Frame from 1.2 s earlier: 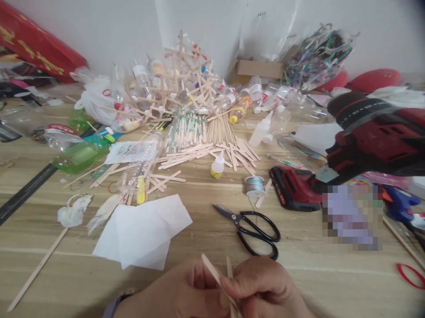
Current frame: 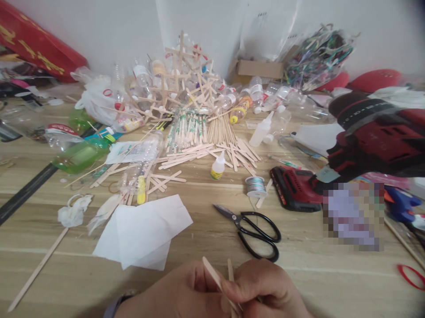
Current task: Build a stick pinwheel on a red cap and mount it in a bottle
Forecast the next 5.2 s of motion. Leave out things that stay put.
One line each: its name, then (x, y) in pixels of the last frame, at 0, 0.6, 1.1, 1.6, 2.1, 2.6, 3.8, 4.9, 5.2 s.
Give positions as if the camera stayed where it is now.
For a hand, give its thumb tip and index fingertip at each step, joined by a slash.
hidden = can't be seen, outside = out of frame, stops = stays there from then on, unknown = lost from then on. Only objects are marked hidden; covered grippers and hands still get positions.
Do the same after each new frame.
stick pinwheel on a skewer with red cap: (230, 299) (230, 301) (233, 294) (232, 296) (229, 296) (204, 261) (202, 220) (211, 214) (214, 212)
black scissors: (251, 229) (251, 229) (251, 229) (251, 229) (251, 229) (245, 226) (290, 234) stops
left hand: (238, 299)/outside (246, 304)/outside (244, 292)/outside (249, 300)/outside (251, 302)/outside (218, 242)/(212, 267) (212, 223)/(205, 220) (217, 222)/(215, 222) (218, 223)/(217, 214)
right hand: outside/(233, 309) outside/(213, 298) (253, 295)/(221, 284) outside/(228, 285) outside/(223, 284) (255, 235)/(244, 222) unknown

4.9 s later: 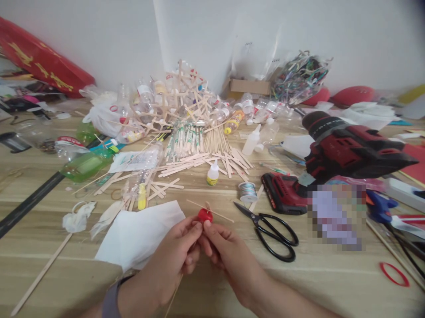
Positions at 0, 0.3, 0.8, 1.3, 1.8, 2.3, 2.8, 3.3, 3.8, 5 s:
stick pinwheel on a skewer with red cap: (205, 216) (209, 214) (221, 194) (220, 190) (216, 184) (209, 176) (207, 176) stops
spool of multicolored string: (247, 192) (247, 192) (247, 192) (247, 192) (245, 193) (248, 186) (234, 211) (220, 219) (220, 219) (234, 222)
small glue bottle with yellow label: (212, 174) (212, 174) (212, 174) (212, 174) (212, 174) (212, 174) (212, 174) (212, 174) (221, 150) (243, 179)
left hand: (210, 222)/(210, 224) (211, 223)/(212, 217) (215, 229)/(214, 225) (215, 226)/(212, 220) (211, 219)/(209, 213) (206, 208)/(205, 201) (203, 212)/(201, 200) (201, 220)/(200, 207) (198, 220)/(199, 210) (243, 242)/(242, 219)
right hand: (202, 217)/(209, 250) (209, 212)/(212, 252) (222, 193)/(212, 205) (235, 213)/(229, 218) (240, 198)/(239, 180) (244, 191)/(242, 173) (232, 220)/(226, 200) (230, 162)/(232, 166) (218, 157)/(222, 156) (252, 227)/(238, 211)

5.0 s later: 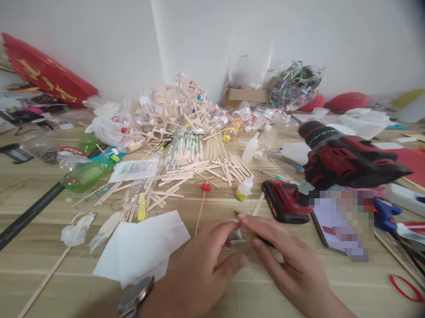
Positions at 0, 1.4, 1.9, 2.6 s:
clear ribbed plastic bottle: (142, 182) hidden (199, 252) (197, 252)
right hand: (253, 239)/(238, 223) (221, 263)/(218, 263) (237, 245)/(228, 244) (235, 231)/(230, 229)

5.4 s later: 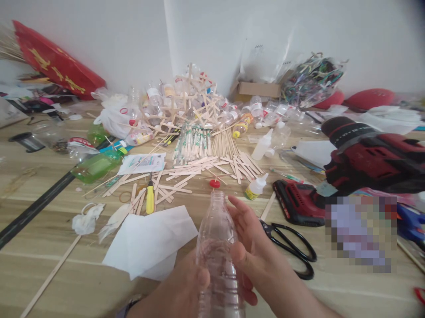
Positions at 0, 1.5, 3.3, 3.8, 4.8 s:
spool of multicolored string: (252, 231) (252, 231) (252, 231) (252, 231) (275, 208)
clear ribbed plastic bottle: (218, 261) (216, 259) (217, 261) (214, 258) (202, 256)
left hand: (228, 272)/(246, 264) (212, 258)/(237, 262) (210, 251)/(239, 264) (206, 256)/(229, 246) (185, 245)/(219, 236)
right hand: (227, 239)/(229, 198) (226, 243)/(230, 201) (225, 248)/(224, 203) (225, 247)/(229, 202) (306, 215)/(290, 216)

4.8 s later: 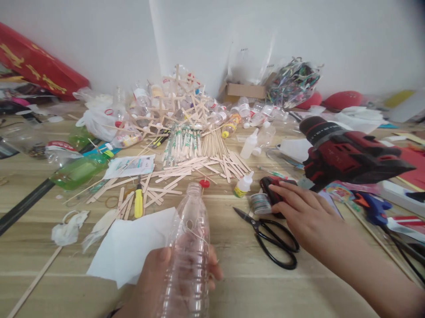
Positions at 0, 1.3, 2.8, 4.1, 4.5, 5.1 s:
spool of multicolored string: (260, 204) (260, 191) stops
clear ribbed plastic bottle: (188, 256) (199, 261) (190, 253) (197, 255) (198, 255) (195, 257)
left hand: (170, 247)/(206, 234) (190, 252)/(219, 268) (181, 238)/(208, 241) (197, 251)/(215, 249) (198, 249)/(215, 269) (191, 244)/(207, 257)
right hand: (288, 209)/(275, 211) (212, 251)/(217, 208) (223, 239)/(230, 256) (208, 250)/(223, 248) (213, 241)/(209, 243) (223, 251)/(225, 265)

